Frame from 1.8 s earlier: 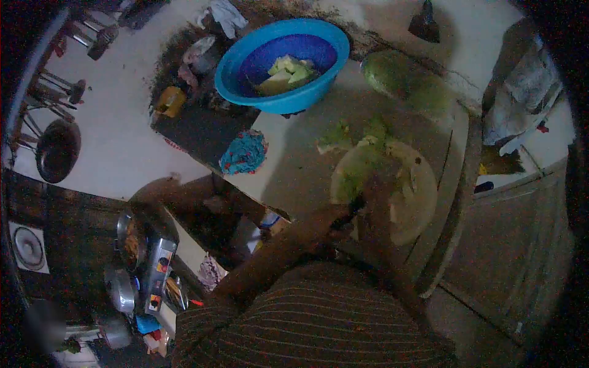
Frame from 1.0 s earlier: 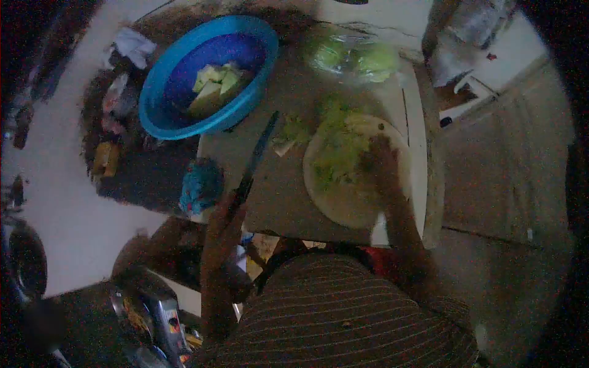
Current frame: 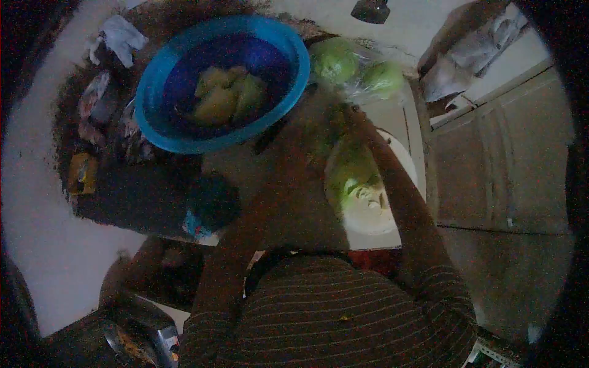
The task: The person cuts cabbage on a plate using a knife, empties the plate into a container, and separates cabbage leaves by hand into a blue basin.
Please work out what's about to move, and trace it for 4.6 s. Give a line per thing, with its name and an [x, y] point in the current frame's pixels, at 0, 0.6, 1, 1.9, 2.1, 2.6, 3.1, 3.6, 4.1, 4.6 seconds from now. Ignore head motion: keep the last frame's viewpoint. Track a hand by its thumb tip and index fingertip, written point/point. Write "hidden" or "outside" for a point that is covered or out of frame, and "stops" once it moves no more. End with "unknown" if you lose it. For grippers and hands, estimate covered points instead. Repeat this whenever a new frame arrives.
pile of green cabbage scraps: [350, 156] [350, 165] [355, 165] [356, 164] [358, 164] [368, 168] stops
left hand: [297, 144]/[294, 135] [335, 154]/[333, 145] [326, 163]/[324, 154] [290, 186]/[286, 179] [323, 197]/[318, 189] [359, 221]/[361, 213] [291, 179]/[291, 170] [296, 169]/[301, 160] [284, 179]/[292, 171] [292, 173]/[300, 165]
right hand: [340, 126]/[346, 102] [373, 156]/[383, 131] [388, 148]/[390, 131] [385, 139]/[383, 131] [390, 141]/[388, 134] [375, 124]/[372, 118] [318, 158]/[313, 148] [314, 196]/[312, 180] [307, 180]/[310, 162] [291, 206]/[294, 189]

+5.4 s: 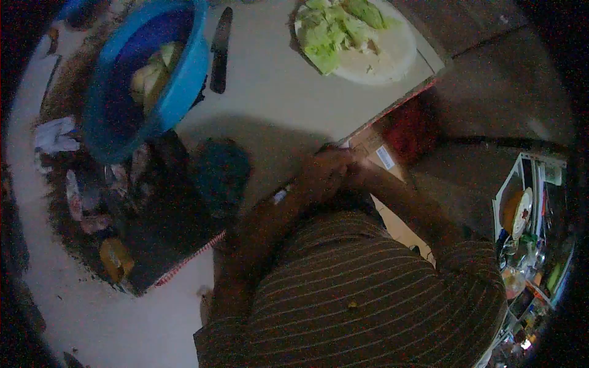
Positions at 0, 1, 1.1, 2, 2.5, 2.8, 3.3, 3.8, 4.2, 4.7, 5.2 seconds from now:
round white cutting plate: [357, 35] [345, 41] [331, 44] [320, 42] [308, 13] [165, 18] [57, 222] [55, 217] [52, 227] [51, 231] [53, 252]
pile of green cabbage scraps: [336, 28] [328, 29] [316, 31] [305, 26] outside [131, 8] [48, 223] [60, 187] [64, 179] [69, 184] [69, 184]
left hand: [342, 166]/[349, 157] [291, 58]/[281, 49] [287, 60]/[277, 49] [259, 51]/[251, 51] [221, 34]/[220, 37] [91, 106]/[89, 97] [52, 248]/[51, 245] [46, 229]/[47, 226] [42, 243]/[44, 243] [43, 248]/[40, 251] [53, 273]/[55, 278]
right hand: [329, 148]/[314, 158] [363, 1]/[365, 0] outside [366, 7]/[369, 8] outside outside [63, 194]/[59, 186] [67, 214]/[65, 209] [60, 192]/[57, 188] [40, 240]/[35, 240] [62, 221]/[60, 214]

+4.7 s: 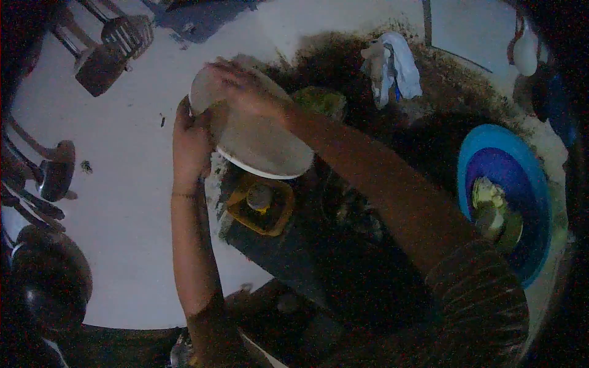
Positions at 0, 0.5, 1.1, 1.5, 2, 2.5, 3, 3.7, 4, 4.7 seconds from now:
round white cutting plate: [253, 127] [218, 140] [275, 251] [519, 320] [524, 332] [518, 307] [521, 333] [521, 333] [521, 333] hidden
light blue plastic basin: [504, 204] [504, 204] [504, 204] [504, 204] [504, 204] [504, 204] [507, 218] [507, 279] [504, 277] hidden
dark blue colander with cabbage: [497, 206] [497, 206] [497, 206] [497, 206] [497, 206] [497, 206] [505, 223] [510, 289] [513, 290] hidden
left hand: [210, 113]/[197, 99] [178, 162]/[167, 156] [219, 301]/[192, 283] [431, 351]/[428, 309] [481, 310]/[478, 303] [409, 247]/[407, 239] [464, 262]/[460, 250] [496, 274]/[490, 263] [482, 254]/[477, 241] unknown
right hand: [215, 92]/[207, 76] [268, 132]/[272, 119] [294, 133]/[299, 87] unknown

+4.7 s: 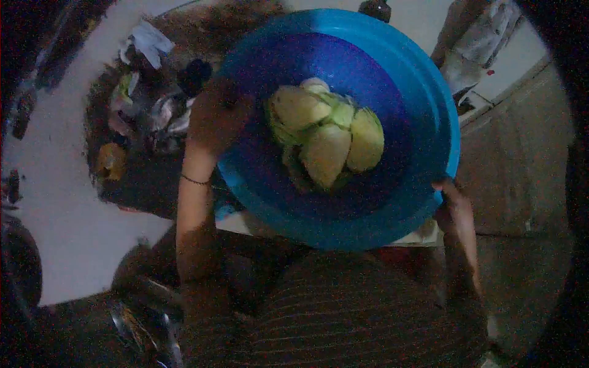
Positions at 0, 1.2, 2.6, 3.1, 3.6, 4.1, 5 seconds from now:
light blue plastic basin: [333, 129] [444, 217] stops
dark blue colander with cabbage: [322, 126] [390, 173] [425, 209] stops
pale cabbage wedge: [296, 109] [363, 151] [413, 198] [407, 210] [408, 211] [399, 210] [417, 209]
left hand: [252, 94]/[238, 84] [342, 166]/[331, 150] [405, 192]/[399, 173] [404, 190]/[413, 188] [418, 203]/[407, 187] [417, 210]/[406, 185] [404, 205]/[386, 185]
right hand: [441, 185]/[438, 172] [354, 159]/[344, 135] [409, 192]/[406, 180] [395, 193]/[386, 180] [389, 183]/[377, 171] [399, 181]/[388, 169] [423, 189]/[410, 179]

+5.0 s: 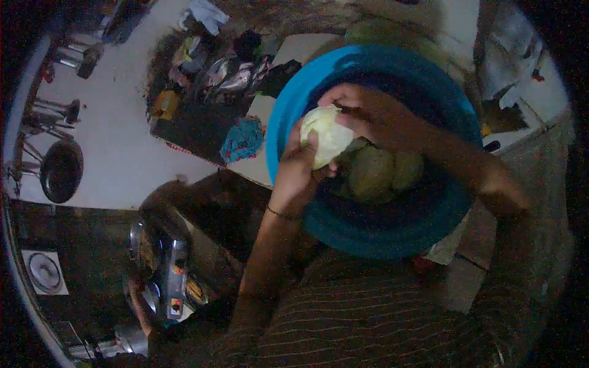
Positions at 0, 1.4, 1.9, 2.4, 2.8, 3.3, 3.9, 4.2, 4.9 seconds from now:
pale cabbage wedge: [326, 135] [363, 105] [345, 136] [343, 152] [359, 133] [403, 125] [395, 139] [395, 140] [395, 151]
left hand: [313, 130]/[314, 117] [318, 155]/[325, 125] [311, 130]/[321, 114] [312, 134]/[318, 123] [314, 135]/[317, 120] [327, 119]/[334, 107] [359, 149]/[372, 132] [366, 159]/[381, 136] [356, 175]/[369, 143]
right hand: [340, 119]/[326, 107] [355, 83]/[353, 76] [337, 127]/[332, 109] [335, 140]/[333, 132] [366, 120]/[366, 101] [401, 121]/[396, 105] [385, 146]/[393, 115] [389, 153]/[401, 126] [368, 173]/[392, 126]

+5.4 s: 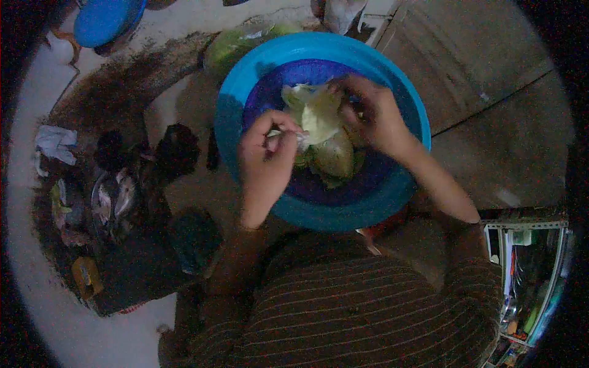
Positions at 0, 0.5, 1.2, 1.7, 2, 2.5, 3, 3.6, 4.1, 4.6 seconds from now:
pale cabbage wedge: [319, 117] [329, 97] [311, 131] [304, 96] [314, 78] [306, 88] stops
small yellowish cabbage heart piece: hidden hidden hidden hidden [304, 128] [297, 149] [300, 71] [246, 98] [232, 98] [228, 99]
left hand: [298, 133]/[295, 124] [328, 111]/[315, 93] [294, 127]/[302, 107] [308, 108]/[289, 99] [286, 107]/[272, 102] [289, 122]/[271, 116] [306, 89]/[293, 71] [267, 119]/[258, 92] [245, 111]/[244, 99] [244, 111]/[243, 101]
right hand: [343, 109]/[335, 92] [358, 83]/[349, 72] [334, 124]/[320, 107] [318, 110]/[321, 85] [333, 79]/[326, 58] [323, 133]/[314, 126] [326, 109]/[312, 78] [274, 130]/[274, 107] [262, 120]/[256, 105] [259, 117]/[252, 102]

